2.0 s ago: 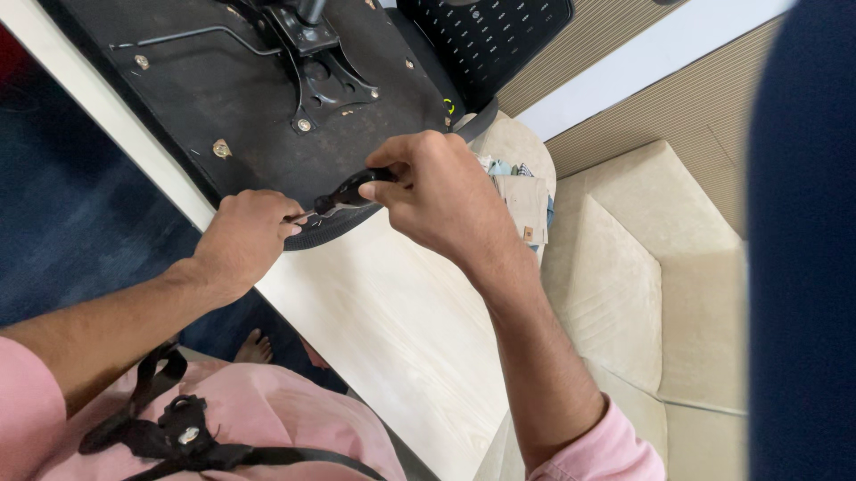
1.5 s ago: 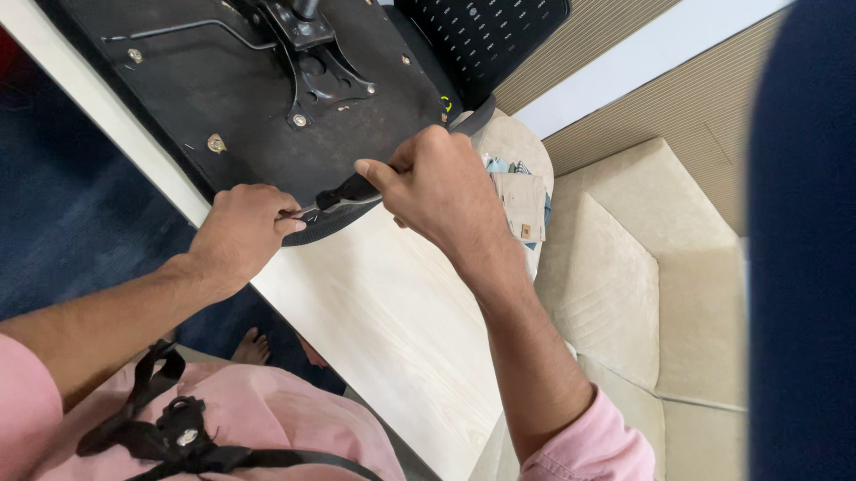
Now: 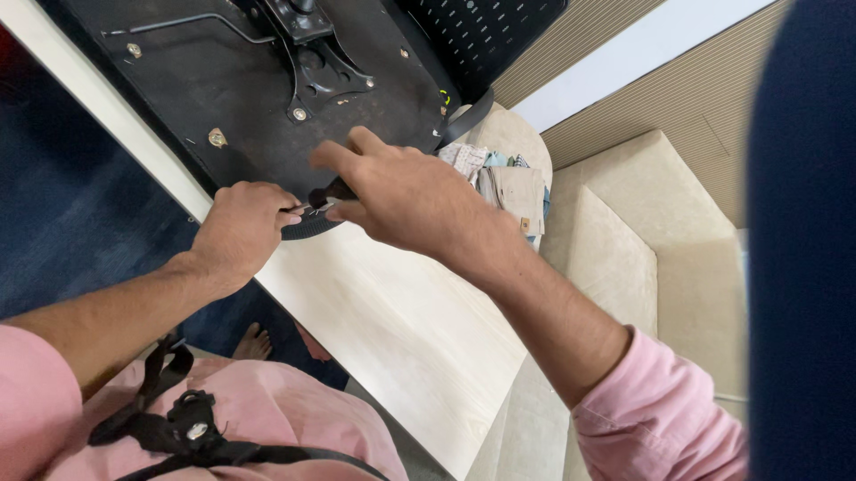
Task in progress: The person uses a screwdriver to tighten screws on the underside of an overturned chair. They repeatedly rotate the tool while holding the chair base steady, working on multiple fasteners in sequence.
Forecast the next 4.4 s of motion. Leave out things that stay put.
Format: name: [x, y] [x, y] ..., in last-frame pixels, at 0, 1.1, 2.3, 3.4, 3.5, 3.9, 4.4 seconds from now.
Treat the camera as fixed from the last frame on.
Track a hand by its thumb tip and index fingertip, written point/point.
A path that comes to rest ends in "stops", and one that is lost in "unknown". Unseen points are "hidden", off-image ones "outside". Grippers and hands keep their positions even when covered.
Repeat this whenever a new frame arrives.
black-handled screwdriver: [325, 195] [319, 206] [310, 209] [321, 194] [328, 192] [339, 155] [321, 179]
left hand: [300, 216]/[296, 211] [301, 218]/[295, 220] [298, 220]/[293, 219] [336, 213]/[333, 195] [337, 211]/[339, 185] [321, 201]/[310, 188] [331, 204]/[331, 177]
right hand: [330, 214]/[327, 158] [345, 239]/[318, 196] [348, 238]/[307, 201] [337, 213]/[350, 187] [353, 202]/[344, 174] [311, 172]/[363, 177] [342, 176]/[321, 159]

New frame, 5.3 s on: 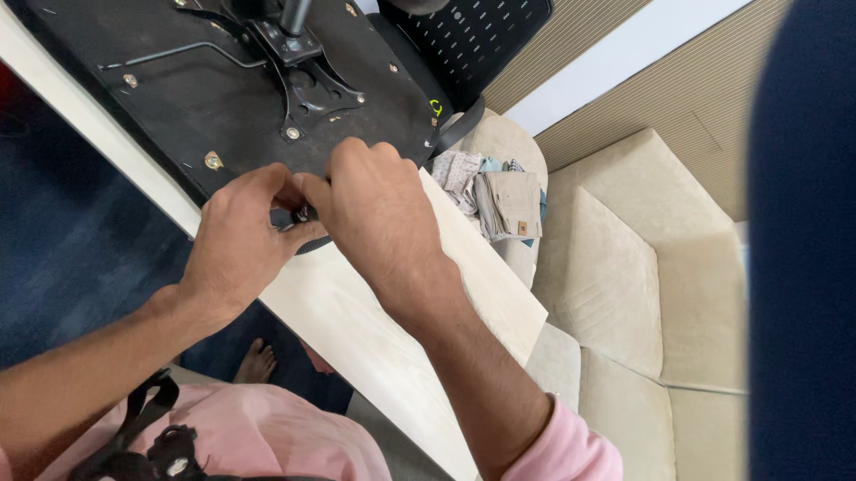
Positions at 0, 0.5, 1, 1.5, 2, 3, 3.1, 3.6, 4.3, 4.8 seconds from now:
black-handled screwdriver: [302, 212] [300, 201] [309, 180] [295, 186] [326, 195] [312, 199] stops
left hand: [327, 229]/[300, 207] [320, 225]/[317, 201] [336, 210]/[292, 195] [323, 208]/[291, 213] [331, 223]/[321, 202] [334, 231]/[296, 197] [334, 239]/[297, 197] [333, 228]/[299, 187] [328, 234]/[319, 170] [331, 227]/[324, 175]
right hand: [301, 180]/[340, 205] [317, 199]/[296, 184] [315, 194]/[353, 207] [294, 199]/[334, 203] [340, 200]/[314, 165] [323, 185]/[343, 166] [320, 185]/[331, 163] [324, 201]/[285, 175] [329, 178]/[350, 181] [317, 204]/[309, 175]

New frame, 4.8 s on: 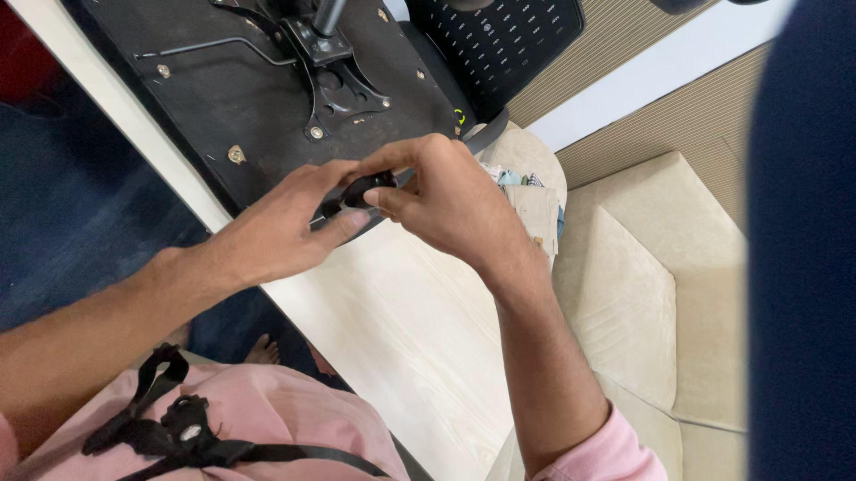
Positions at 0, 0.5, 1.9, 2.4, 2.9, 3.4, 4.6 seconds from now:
black-handled screwdriver: [350, 196] [342, 203] [350, 196] [356, 196] [353, 195] [343, 203] [326, 194]
left hand: [368, 222]/[364, 171] [375, 227]/[360, 187] [378, 219]/[364, 184] [379, 219]/[365, 186] [375, 218]/[365, 192] [316, 224]/[314, 225] [307, 229]/[301, 227]
right hand: [362, 197]/[354, 169] [348, 191]/[353, 173] [379, 198]/[371, 171] [356, 177]/[403, 201] [380, 191]/[378, 166] [360, 174]/[393, 200] [337, 180]/[378, 185]

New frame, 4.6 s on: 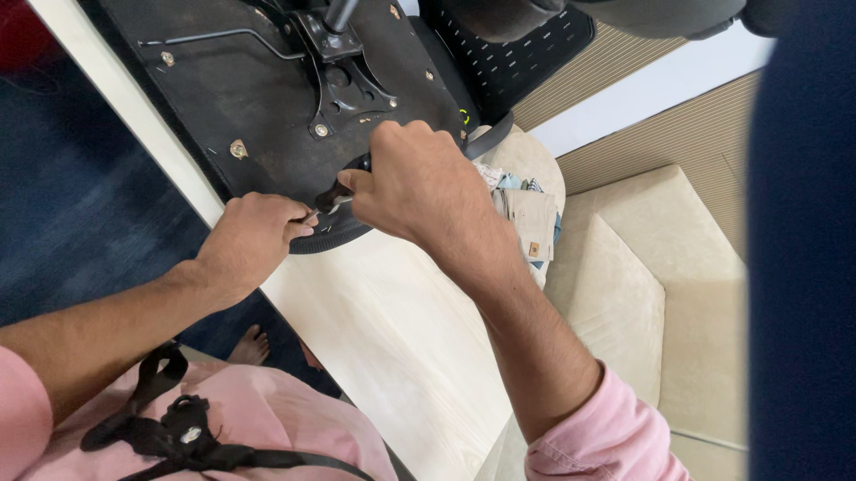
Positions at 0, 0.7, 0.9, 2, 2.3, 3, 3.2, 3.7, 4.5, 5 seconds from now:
right hand: [351, 182]/[391, 189] [342, 159]/[356, 180] [332, 158]/[363, 176] [351, 181]/[387, 198] [346, 165]/[391, 201] [352, 207]/[349, 176] [352, 205]/[357, 177] [342, 174]/[379, 200] [338, 189]/[374, 181] [357, 211]/[369, 180]

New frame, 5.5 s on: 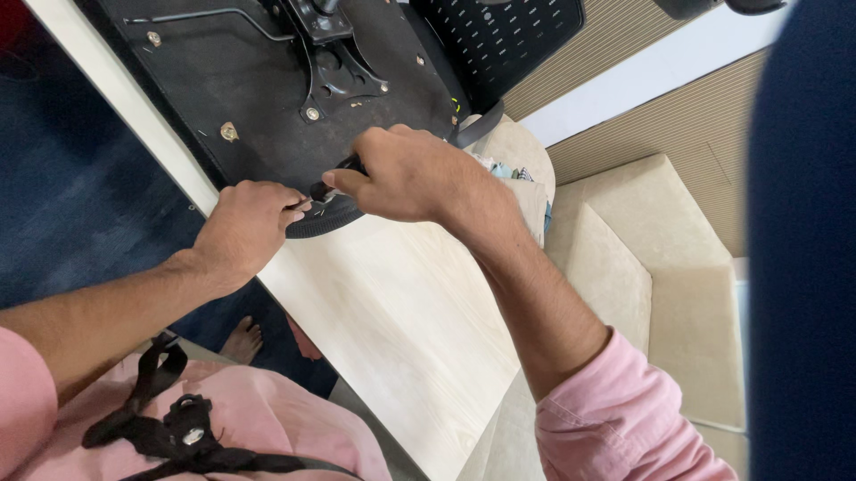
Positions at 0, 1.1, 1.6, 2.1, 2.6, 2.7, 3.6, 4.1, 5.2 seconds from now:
black-handled screwdriver: [325, 187] [331, 183] [336, 175] [328, 182] [337, 179] [337, 185] [329, 188] [335, 186] [343, 177]
left hand: [303, 212]/[300, 209] [306, 212]/[300, 208] [307, 220]/[300, 215] [312, 212]/[304, 219] [314, 209]/[299, 225] [317, 209]/[300, 223] [312, 214]/[302, 222] [311, 212]/[301, 223] [357, 199]/[335, 178]
right hand: [333, 178]/[379, 199] [341, 160]/[386, 189] [359, 180]/[351, 165] [328, 157]/[378, 191] [347, 191]/[344, 145] [360, 197]/[359, 168] [330, 165]/[378, 195] [349, 200]/[343, 150] [369, 133]/[391, 169]

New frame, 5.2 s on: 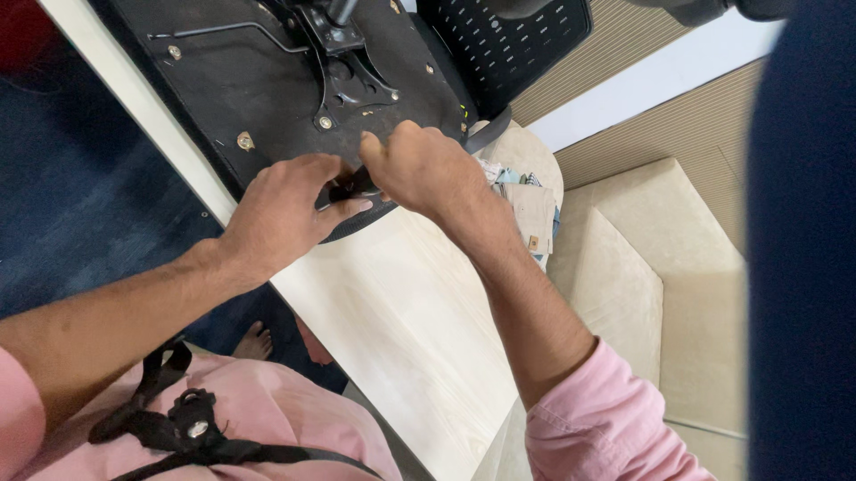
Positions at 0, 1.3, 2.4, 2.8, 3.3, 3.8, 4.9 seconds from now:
black-handled screwdriver: [350, 184] [349, 181] [355, 170] [348, 164] [357, 166] [357, 173] [367, 168]
left hand: [364, 205]/[343, 185] [361, 206]/[354, 191] [357, 202]/[352, 161] [361, 198]/[346, 164] [361, 197]/[357, 161] [372, 201]/[352, 168] [367, 197]/[361, 165]
right hand: [375, 141]/[398, 175] [346, 179]/[350, 148] [358, 171]/[357, 135] [352, 181]/[360, 130] [371, 159]/[370, 123] [371, 167]/[381, 137] [370, 175]/[367, 140]

